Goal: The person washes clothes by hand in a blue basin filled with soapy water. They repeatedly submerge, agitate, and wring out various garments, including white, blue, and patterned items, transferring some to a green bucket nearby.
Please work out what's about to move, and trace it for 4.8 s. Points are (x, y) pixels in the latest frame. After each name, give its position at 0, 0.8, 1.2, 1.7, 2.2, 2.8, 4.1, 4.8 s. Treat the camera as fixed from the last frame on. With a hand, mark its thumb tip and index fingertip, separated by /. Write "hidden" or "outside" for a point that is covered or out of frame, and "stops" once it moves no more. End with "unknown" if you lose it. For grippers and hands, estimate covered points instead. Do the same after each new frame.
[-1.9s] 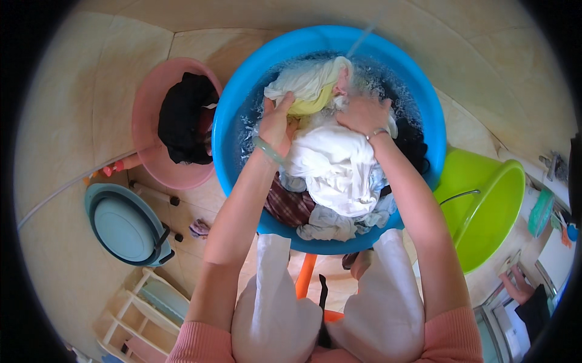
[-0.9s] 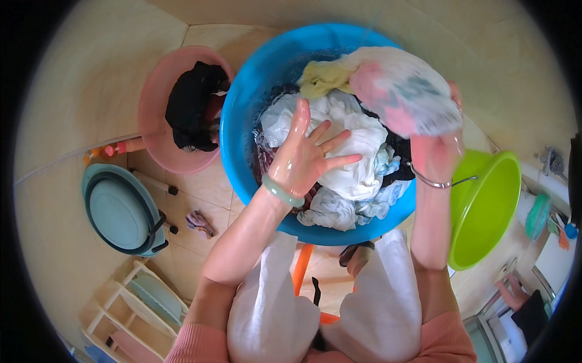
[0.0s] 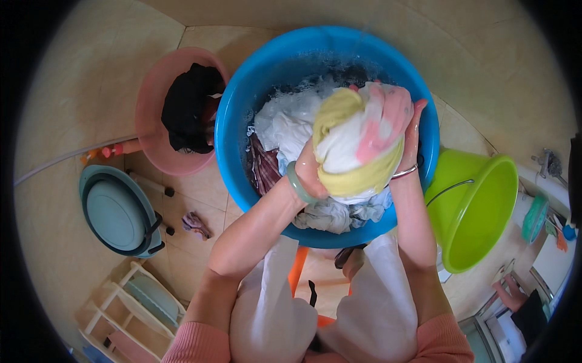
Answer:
white, yellow and pink garment: (359, 141) (366, 143) (370, 146) (359, 138) (352, 140) (372, 176) (334, 174) (360, 161)
left hand: (337, 117)/(364, 114) (341, 127)/(331, 76) (269, 118)/(313, 103) (322, 116)/(312, 103) (373, 180)/(327, 107) (378, 226)/(386, 225) (343, 221)/(348, 220) (336, 117)/(328, 103)
right hand: (424, 100)/(380, 82) (399, 115)/(390, 98) (422, 145)/(422, 110) (425, 128)/(410, 108) (409, 111)/(381, 106) (382, 122)/(346, 99) (322, 144)/(312, 141) (418, 152)/(393, 140)

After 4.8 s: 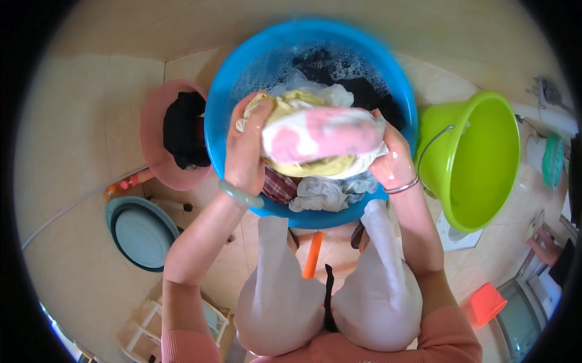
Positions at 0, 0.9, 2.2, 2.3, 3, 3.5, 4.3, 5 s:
white, yellow and pink garment: (318, 138) (479, 151) hidden hidden hidden hidden hidden hidden
white elastic-waist pants: (323, 93) (323, 93) (308, 142) (313, 137) (301, 93) (303, 90) (282, 108) (282, 103)
left hand: (276, 108)/(275, 97) (492, 217)/(507, 142) (215, 138)/(199, 128) (221, 133)/(204, 124) (288, 127)/(288, 104) (280, 103)/(276, 88) (260, 79)/(281, 71) (259, 100)/(245, 83)
right hand: (379, 115)/(352, 110) (479, 190)/(480, 149) (407, 152)/(398, 107) (406, 144)/(399, 99) (298, 125)/(299, 99) (305, 91)/(305, 85) (234, 157)/(231, 147) (307, 90)/(308, 74)

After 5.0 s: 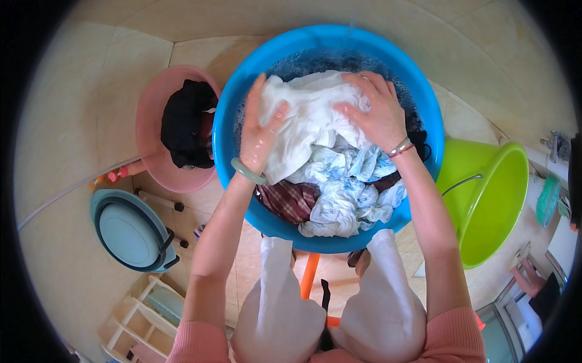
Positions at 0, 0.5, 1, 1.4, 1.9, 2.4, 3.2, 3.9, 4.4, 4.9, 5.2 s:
white elastic-waist pants: (309, 113) (322, 98) (304, 114) (320, 115) (319, 121) (320, 95) (324, 127) (317, 116) (331, 94) (273, 106) (290, 103)
left hand: (288, 107)/(273, 83) (304, 113)/(300, 79) (265, 78)/(310, 77) (292, 89)/(325, 86) (300, 97)/(295, 89) (304, 126)/(312, 95) (304, 91)/(317, 71) (288, 94)/(292, 89) (255, 136)/(266, 117) (146, 119)/(176, 63) (170, 103)/(176, 70)
right hand: (342, 105)/(346, 87) (333, 112)/(332, 101) (284, 169)/(269, 161) (277, 173)/(277, 164) (349, 88)/(354, 78) (334, 115)/(329, 100) (260, 185)/(257, 177) (344, 77)/(349, 73) (333, 141)/(338, 135) (295, 146)/(309, 131) (346, 125)/(356, 120)

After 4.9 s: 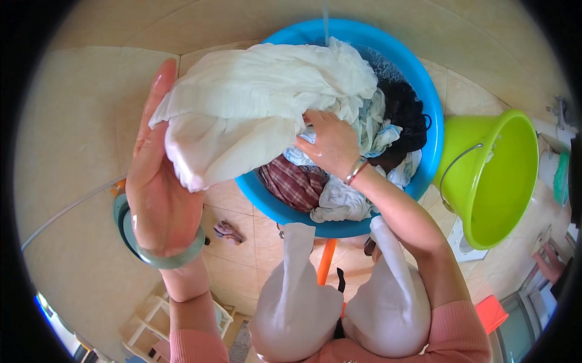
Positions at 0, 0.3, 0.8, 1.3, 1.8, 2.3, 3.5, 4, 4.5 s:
white elastic-waist pants: (264, 100) (280, 95) (314, 95) (314, 109) (318, 168) (324, 126) (321, 105) (268, 119) (299, 65)
left hand: (154, 118)/(174, 74) (176, 107)/(179, 80) (269, 150)/(290, 126) (263, 167)/(278, 151) (217, 182)/(222, 125) (307, 99)/(301, 79) (291, 91)/(278, 65) (164, 47)/(177, 19) unknown
right hand: (294, 136)/(307, 121) (339, 110)/(348, 105) (391, 115)/(377, 97) (383, 157)/(372, 134) (437, 132)/(433, 80) (321, 100)/(319, 75) (349, 84)/(339, 62) unknown

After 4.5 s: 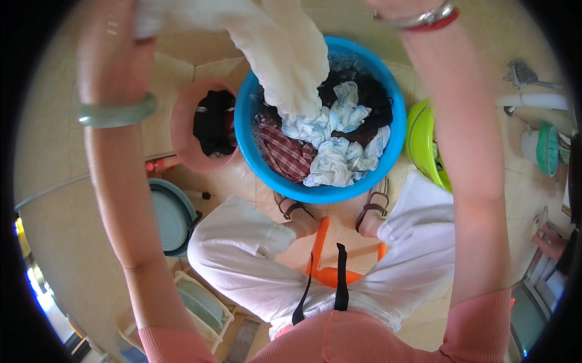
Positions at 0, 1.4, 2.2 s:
white elastic-waist pants: (282, 50) (315, 100) (297, 84)
left hand: (147, 3)/outside (311, 105)/(309, 95) (276, 96)/(306, 96)

